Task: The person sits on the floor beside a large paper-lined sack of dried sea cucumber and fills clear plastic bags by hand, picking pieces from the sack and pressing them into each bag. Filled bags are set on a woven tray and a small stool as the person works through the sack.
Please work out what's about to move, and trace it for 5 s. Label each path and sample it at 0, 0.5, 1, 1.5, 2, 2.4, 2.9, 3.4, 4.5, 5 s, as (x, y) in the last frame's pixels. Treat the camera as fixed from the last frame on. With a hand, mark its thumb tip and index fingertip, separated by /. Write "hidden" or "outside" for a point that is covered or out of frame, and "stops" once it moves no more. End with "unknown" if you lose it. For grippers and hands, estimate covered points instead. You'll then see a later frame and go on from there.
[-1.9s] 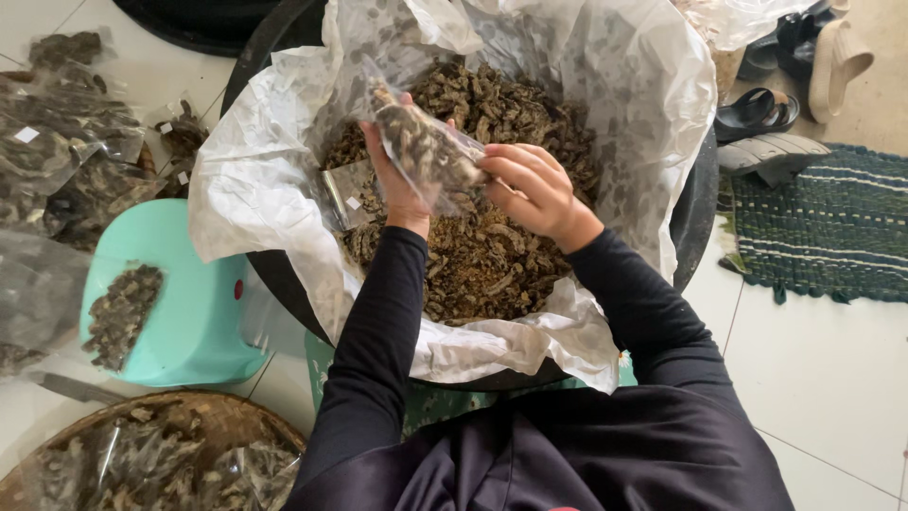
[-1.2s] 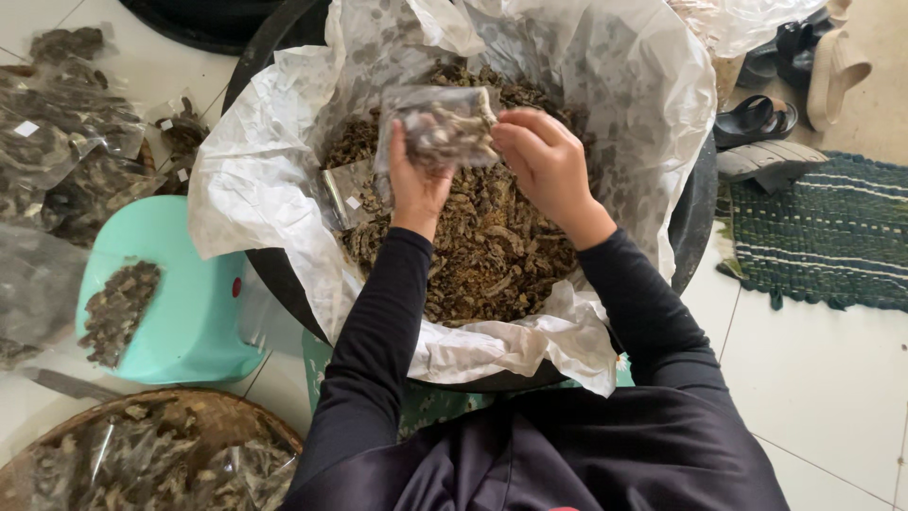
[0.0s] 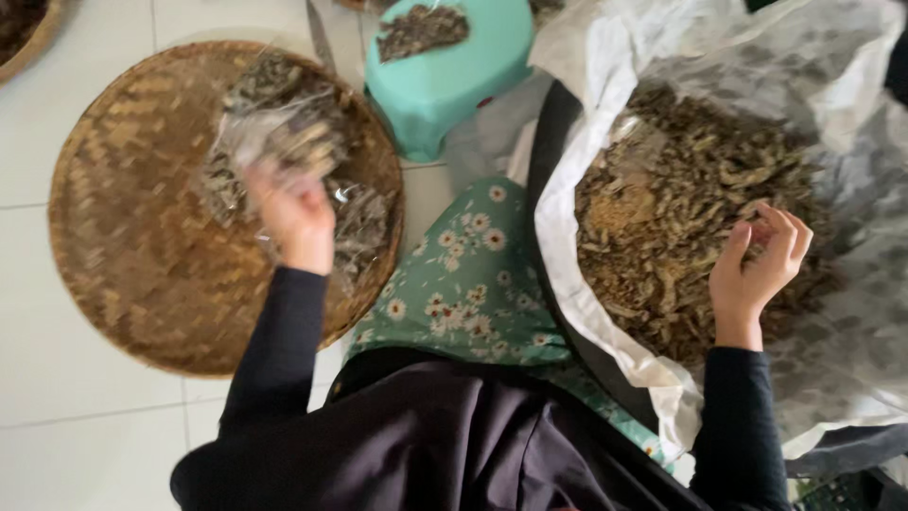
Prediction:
clear plastic bag with white label: (629, 142) (629, 142) (629, 142) (602, 131) (811, 188) (824, 202) (801, 142) (827, 170) (703, 124) (708, 133)
left hand: (256, 164)/(264, 156) (311, 180)/(288, 174) (700, 139)/(723, 133) (652, 146)/(648, 145) (785, 172)/(760, 148) (761, 224)/(745, 176) (756, 199)/(712, 190) (757, 204)/(777, 211) (654, 45)/(667, 32) (663, 57)/(671, 41)
right hand: (744, 225)/(757, 210) (728, 229)/(736, 216) (752, 227)/(766, 213) (757, 232)/(773, 218) (826, 234)/(837, 222) (792, 243)/(800, 223) (710, 226)/(734, 187) (740, 218)/(792, 182) (526, 273)/(521, 229) (669, 359)/(663, 353)

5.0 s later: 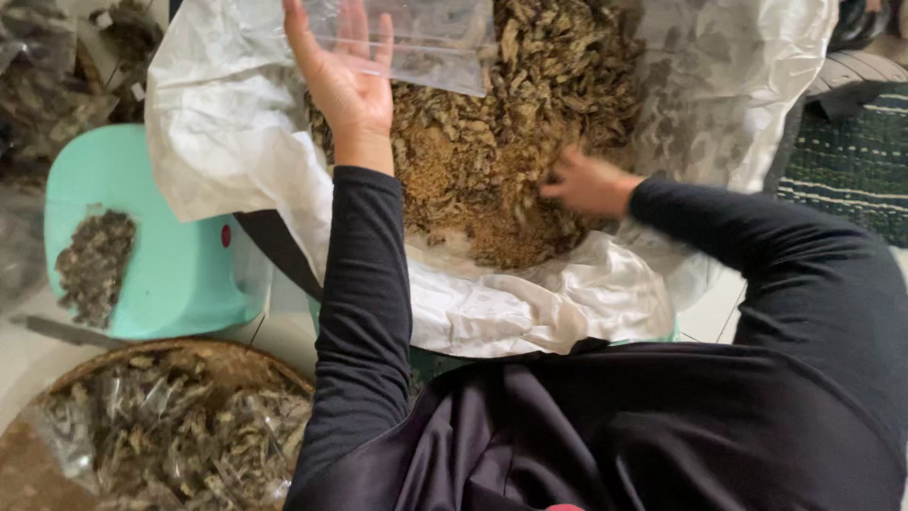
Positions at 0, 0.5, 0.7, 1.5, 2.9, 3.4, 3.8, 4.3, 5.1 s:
clear plastic bag with white label: (404, 45) (402, 42) (410, 45) (409, 44) (379, 30) (401, 27) (369, 18) (372, 22) (391, 26)
left hand: (292, 28)/outside (299, 22)/(294, 6) (305, 21)/(308, 3) (302, 20)/(319, 5) (275, 32)/(298, 19) (291, 30)/(318, 16) (253, 46)/(287, 28) (257, 44)/(294, 25) (284, 29)/(316, 16)
right hand: (594, 194)/(587, 193) (608, 82)/(655, 98) (611, 86)/(661, 104) (591, 80)/(613, 112) (532, 129)/(528, 155) (552, 46)/(539, 51) (516, 53)/(544, 40) outside (532, 64)/(540, 54)

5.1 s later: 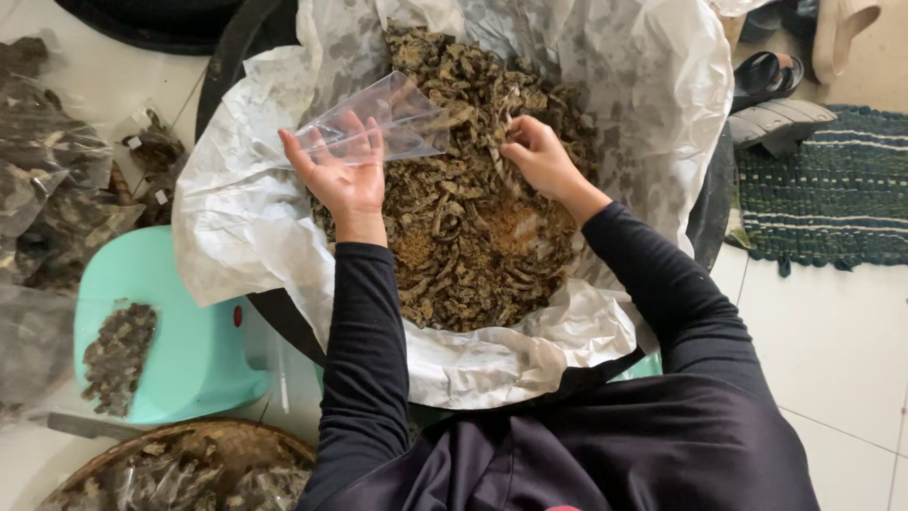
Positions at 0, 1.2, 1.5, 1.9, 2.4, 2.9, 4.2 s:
handful of dried sea cucumber: hidden hidden (484, 130) (453, 70) (355, 140) (360, 140) hidden
left hand: (286, 138)/(312, 123) (295, 133)/(322, 116) (296, 133)/(325, 115) (316, 145)/(338, 142) (287, 130)/(293, 118) (291, 149)/(316, 132) (332, 123)/(367, 112)
right hand: (499, 142)/(505, 133) (440, 175)/(435, 168) (453, 145)/(453, 133) (442, 86)/(444, 64) (397, 199)/(395, 115) (465, 104)/(462, 71) (449, 69)/(441, 43)

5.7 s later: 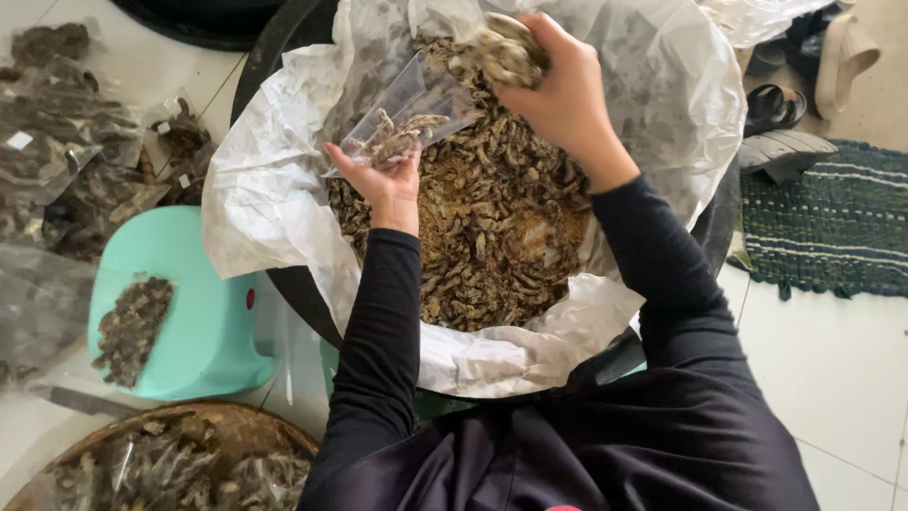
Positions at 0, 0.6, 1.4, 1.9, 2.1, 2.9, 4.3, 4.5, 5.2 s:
clear plastic bag with white label: (404, 121) (404, 115) (416, 110) (420, 121) (404, 119) (417, 122) (428, 115) (413, 114) (375, 126)
handful of dried sea cucumber: (504, 54) (455, 63) (459, 63) hidden hidden hidden hidden hidden hidden
left hand: (326, 150)/(360, 119) (341, 150)/(386, 123) (347, 141)/(393, 110) (355, 131)/(394, 107) (349, 131)/(377, 101) (361, 105)/(378, 91) (387, 115)/(404, 101) (375, 115)/(398, 94) (388, 117)/(413, 105)
right hand: (499, 89)/(511, 34) (479, 69)/(466, 34) (504, 73)/(484, 38) (460, 106)/(454, 64) (438, 116)/(447, 98) (463, 144)/(454, 124) (475, 145)/(461, 139) (469, 146)/(459, 139) (458, 175)/(433, 148)

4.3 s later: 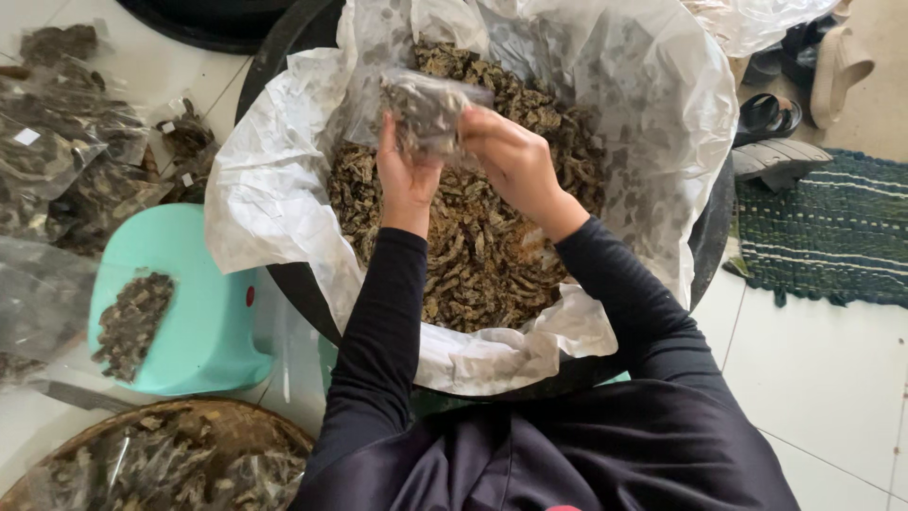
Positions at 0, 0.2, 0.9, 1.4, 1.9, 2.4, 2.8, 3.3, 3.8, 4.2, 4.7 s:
clear plastic bag with white label: (428, 116) (414, 115) (376, 126) outside outside outside outside hidden hidden hidden hidden
stack of empty plastic bags: hidden hidden hidden hidden hidden hidden (253, 228) (383, 158) (383, 151) stops
clear plastic bag: hidden hidden hidden hidden hidden hidden hidden hidden hidden (438, 119) (476, 113)
left hand: (388, 117)/(406, 104) (377, 117)/(400, 97) (390, 119)/(415, 107) outside (276, 412)/(235, 442) (293, 366)/(290, 359) (158, 347)/(173, 320) (381, 180)/(337, 171) (403, 181)/(402, 188) (439, 112)/(430, 120) (473, 140)/(457, 92)
right hand: (474, 146)/(461, 140) (468, 148)/(459, 141) (457, 175)/(433, 149) (451, 168)/(444, 151) (473, 158)/(465, 140) (495, 159)/(490, 138) (506, 145)/(502, 126) (517, 142)/(516, 121) (512, 148)/(510, 123) (478, 175)/(469, 161) (509, 152)/(502, 126)

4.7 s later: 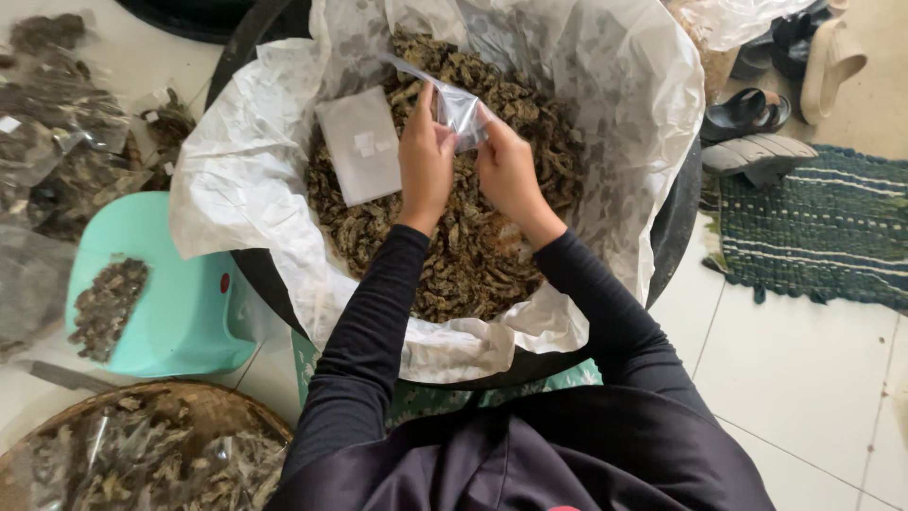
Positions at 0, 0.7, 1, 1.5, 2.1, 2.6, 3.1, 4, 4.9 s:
clear plastic bag: (448, 105) (418, 170) (373, 146) (424, 160) (434, 151) (448, 143) (412, 127) (423, 129) (417, 147)
left hand: (447, 132)/(429, 83) (415, 120)/(385, 93) (301, 114)/(300, 113) (348, 133)/(370, 139) (355, 144)/(372, 153) (378, 151)/(406, 160) (344, 157)/(389, 145) (353, 151)/(392, 137) (355, 154)/(395, 132)
right hand: (481, 145)/(474, 118) (420, 153)/(415, 119) (472, 140)/(465, 145) (517, 149)/(556, 136) (519, 207)/(516, 185) (495, 39)/(558, 16) (534, 100)/(543, 96) (516, 159)/(526, 110) (465, 135)/(442, 113)

